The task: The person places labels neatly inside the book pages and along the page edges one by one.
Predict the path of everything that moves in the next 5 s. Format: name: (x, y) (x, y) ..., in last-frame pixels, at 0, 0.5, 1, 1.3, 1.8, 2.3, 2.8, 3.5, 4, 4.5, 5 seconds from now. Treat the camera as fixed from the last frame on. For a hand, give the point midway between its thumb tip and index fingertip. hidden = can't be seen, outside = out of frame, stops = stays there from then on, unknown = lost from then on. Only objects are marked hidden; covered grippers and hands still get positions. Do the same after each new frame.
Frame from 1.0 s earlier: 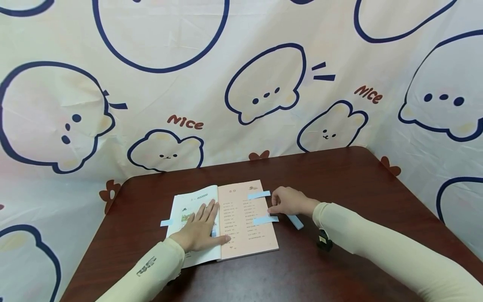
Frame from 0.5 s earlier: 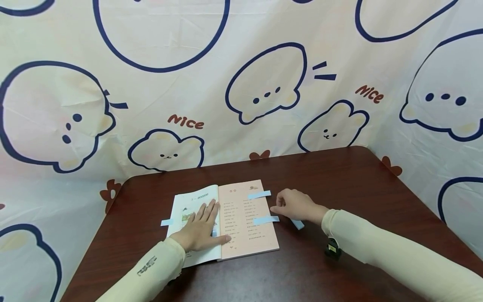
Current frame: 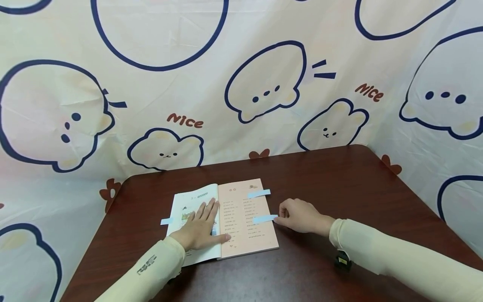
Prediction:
right hand: (274, 222) (271, 236) stops

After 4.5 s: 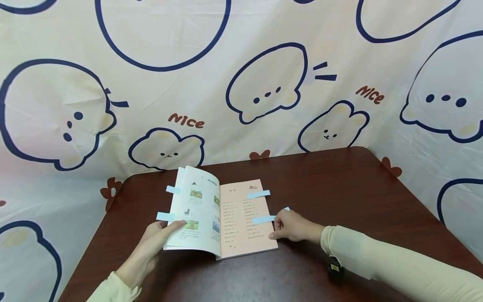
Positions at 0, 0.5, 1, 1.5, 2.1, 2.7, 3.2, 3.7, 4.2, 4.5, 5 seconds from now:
paperback book with blue illustrated cover: (222, 216) (229, 215) (240, 216) (243, 218) stops
left hand: (181, 220) (197, 213) (217, 211) (234, 209) (248, 218) (258, 220) (258, 223) (263, 225) (270, 228) (270, 229) (269, 233)
right hand: (270, 237) (270, 237) (270, 237) (270, 237) (270, 237) (271, 237) (277, 230) (283, 225) (281, 213) stops

